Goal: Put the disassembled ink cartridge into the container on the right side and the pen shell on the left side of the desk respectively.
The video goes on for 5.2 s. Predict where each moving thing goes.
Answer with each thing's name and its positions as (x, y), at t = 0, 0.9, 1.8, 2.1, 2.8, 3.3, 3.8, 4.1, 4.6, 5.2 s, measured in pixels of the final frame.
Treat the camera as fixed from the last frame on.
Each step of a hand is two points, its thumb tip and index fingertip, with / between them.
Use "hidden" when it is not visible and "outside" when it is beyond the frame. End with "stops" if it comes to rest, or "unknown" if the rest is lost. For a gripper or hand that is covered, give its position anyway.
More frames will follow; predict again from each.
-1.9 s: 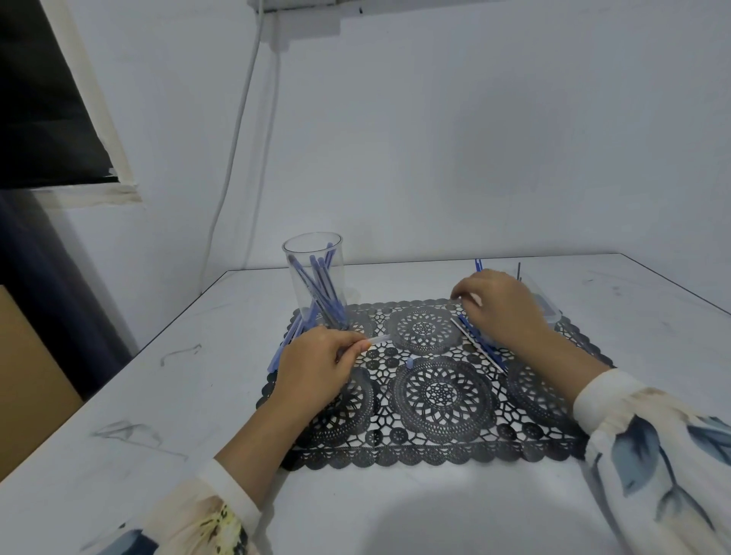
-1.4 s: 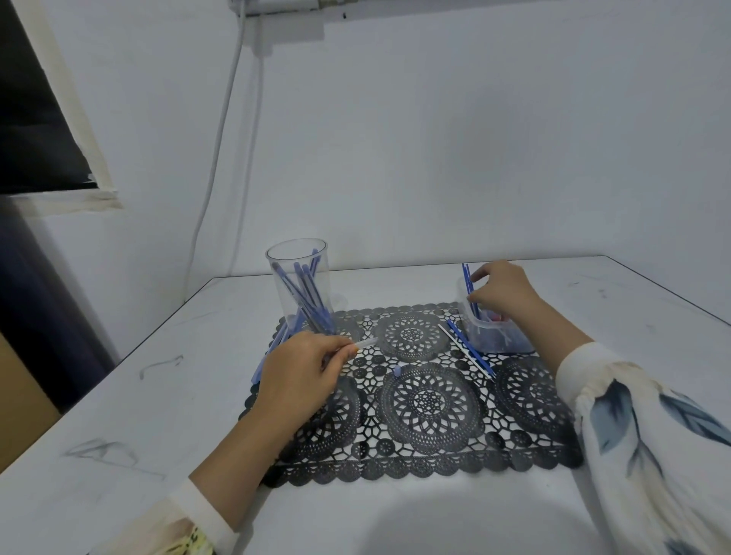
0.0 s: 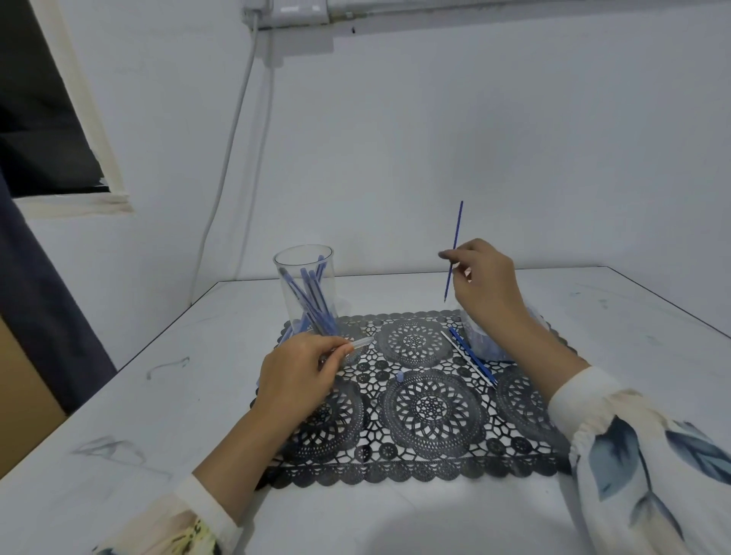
clear pen shell: (353, 346) (349, 342) (356, 348) (357, 351) (356, 353) (363, 360) (369, 364) (365, 361) stops
small blue pen end cap: (400, 375) (400, 375) (400, 375) (400, 375) (400, 375) (400, 375) (400, 375) (400, 375) (400, 374) (389, 355)
blue ink cartridge: (453, 252) hidden hidden (424, 339) (411, 336) (367, 358) (366, 364) (362, 360) stops
left hand: (348, 342)/(352, 337) (345, 340)/(349, 336) (357, 348)/(360, 341) (360, 352)/(364, 344) (359, 352)/(363, 345) (368, 359)/(370, 354) (373, 364)/(374, 359) (367, 358)/(368, 354) stops
right hand: (462, 264)/(441, 251) (430, 356)/(372, 321) (430, 356)/(383, 326) (432, 361)/(385, 331) (406, 346)/(417, 331) (407, 358)/(388, 339) (404, 361)/(369, 329) (401, 345)/(387, 335) (391, 376)/(385, 367) (393, 351)/(387, 343)

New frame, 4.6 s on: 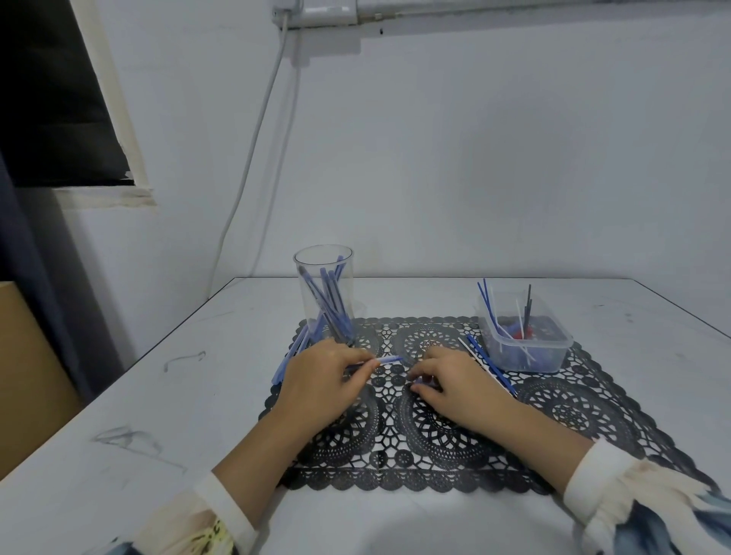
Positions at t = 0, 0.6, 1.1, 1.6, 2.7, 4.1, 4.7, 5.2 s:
clear pen shell: (378, 360) (381, 362) (385, 364) (384, 364) (386, 360) (341, 295) (278, 342) (288, 344)
small blue pen end cap: (417, 380) (407, 360) (407, 362) (408, 361) (407, 355) (363, 281) (292, 326) (302, 324)
blue ink cartridge: (379, 360) (382, 362) (386, 365) (385, 364) (387, 360) (343, 295) (280, 341) (290, 344)
left hand: (378, 358)/(380, 352) (380, 360)/(384, 352) (386, 363)/(388, 358) (387, 364)/(389, 357) (388, 359)/(390, 353) (324, 324)/(336, 290) (269, 347)/(271, 332) (279, 342)/(281, 335)
right hand: (407, 381)/(401, 372) (411, 356)/(405, 347) (408, 358)/(401, 350) (408, 359)/(398, 348) (408, 347)/(406, 361) (399, 361)/(389, 346) (383, 407)/(380, 359) (379, 406)/(381, 362)

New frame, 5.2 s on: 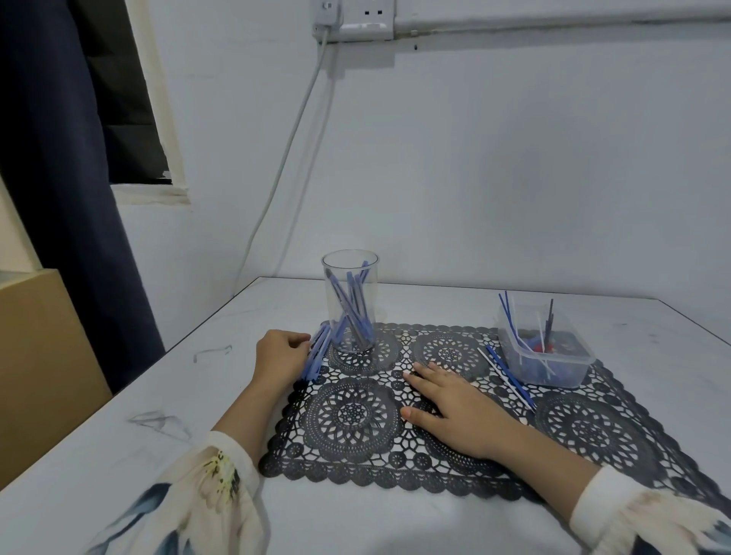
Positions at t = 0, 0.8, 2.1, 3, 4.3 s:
clear pen shell: hidden hidden (343, 300) (385, 208) (418, 360)
blue ink cartridge: hidden hidden hidden (385, 208) (418, 360)
left hand: (303, 341)/(305, 334) (290, 319)/(300, 305) (327, 257)/(331, 260) (407, 171)/(381, 183) (421, 367)/(423, 352)
right hand: (399, 408)/(401, 366) (401, 409)/(402, 367) (403, 408)/(402, 366) (403, 408)/(402, 367) (434, 360)/(432, 333)

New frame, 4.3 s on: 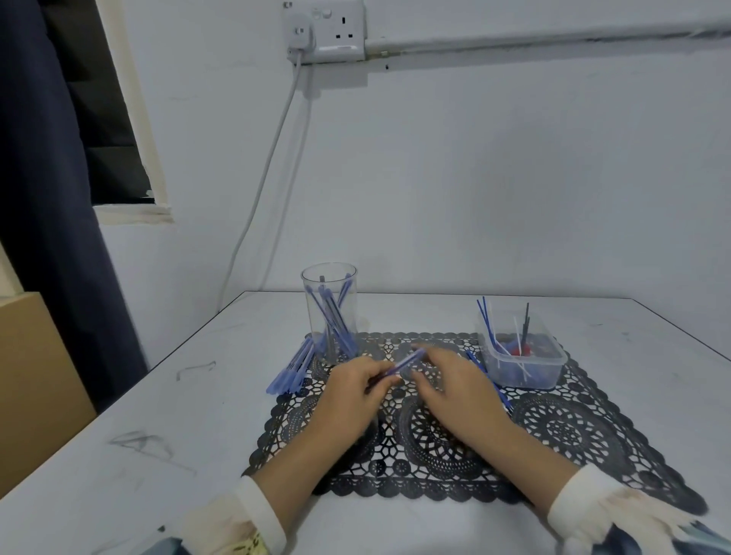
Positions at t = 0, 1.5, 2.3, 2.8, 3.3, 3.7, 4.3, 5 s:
clear pen shell: (396, 367) (392, 379) (385, 388) (382, 384) (383, 383) (381, 383) (364, 379) (363, 377)
blue ink cartridge: (396, 367) (394, 379) (388, 388) (384, 384) (384, 383) (382, 383) (367, 379) (366, 376)
left hand: (399, 374)/(401, 359) (395, 369)/(383, 396) (399, 378)/(391, 383) (391, 375)/(382, 386) (384, 367)/(369, 399) (383, 364)/(362, 392) (384, 370)/(349, 385) (384, 370)/(355, 386)
right hand: (411, 367)/(410, 340) (418, 382)/(417, 367) (415, 397)/(412, 381) (415, 385)/(404, 371) (420, 388)/(404, 370) (415, 386)/(401, 370) (419, 382)/(406, 369) (411, 378)/(401, 369)

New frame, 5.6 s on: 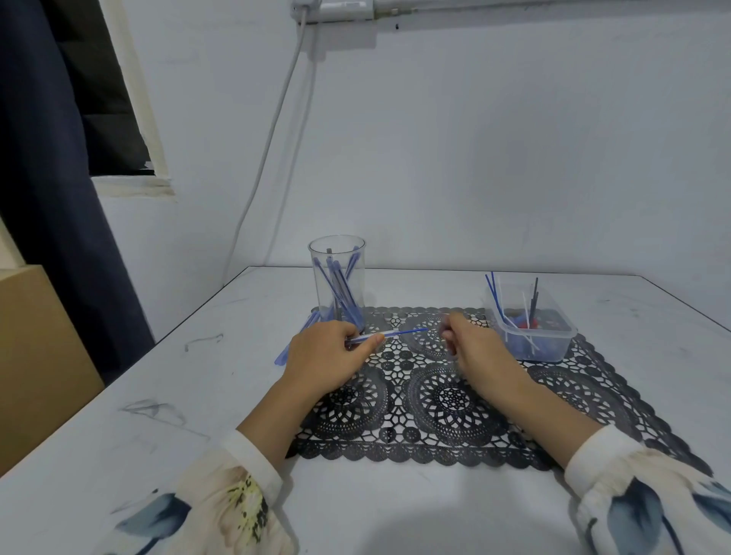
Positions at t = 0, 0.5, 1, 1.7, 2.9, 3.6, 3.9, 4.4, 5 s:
clear pen shell: (359, 339) (359, 339) (360, 339) (369, 348) stops
small blue pen end cap: (442, 333) (437, 351) (433, 370) stops
blue ink cartridge: (391, 333) (391, 334) (392, 334) (397, 343) (470, 341) (481, 349) (489, 364) (486, 357) (486, 357)
left hand: (382, 329)/(352, 351) (383, 328)/(353, 350) (383, 329)/(356, 351) (397, 337)/(363, 355) stops
right hand: (450, 336)/(439, 333) (428, 364)/(421, 366) (439, 340)/(423, 333) (429, 356)/(405, 336) (484, 346)/(473, 338) (483, 347)/(471, 351) (485, 338)/(476, 343) (516, 302)/(499, 292) (511, 313)/(499, 295)

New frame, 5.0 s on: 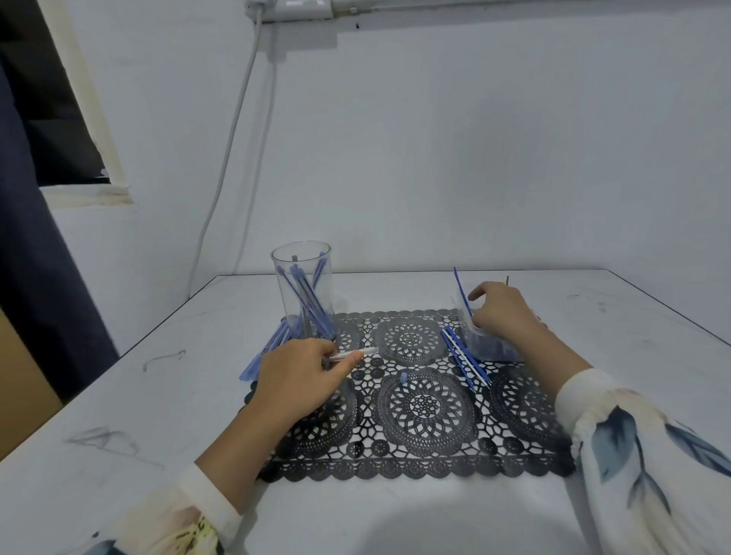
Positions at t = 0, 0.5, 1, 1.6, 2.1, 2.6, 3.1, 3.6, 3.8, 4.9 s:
blue ink cartridge: (466, 300) (473, 302) (458, 265) (445, 301) (434, 333) (426, 331) (413, 331) (418, 333) (419, 332) (408, 330)
left hand: (362, 344)/(327, 371) (360, 343)/(326, 372) (355, 341)/(323, 365) (352, 339)/(319, 366) (353, 338)/(324, 361) (356, 339)/(326, 365) (352, 334)/(325, 361) (350, 334)/(320, 361) (350, 334)/(322, 360) (361, 339)/(331, 360)
right hand: (481, 313)/(469, 296) (469, 313)/(474, 288) (460, 278)/(451, 273) (427, 339)/(414, 326) (427, 340)/(387, 325) (420, 347)/(382, 327) (397, 343)/(405, 328) (404, 345)/(401, 332) (404, 343)/(398, 331) (395, 336)/(409, 328)

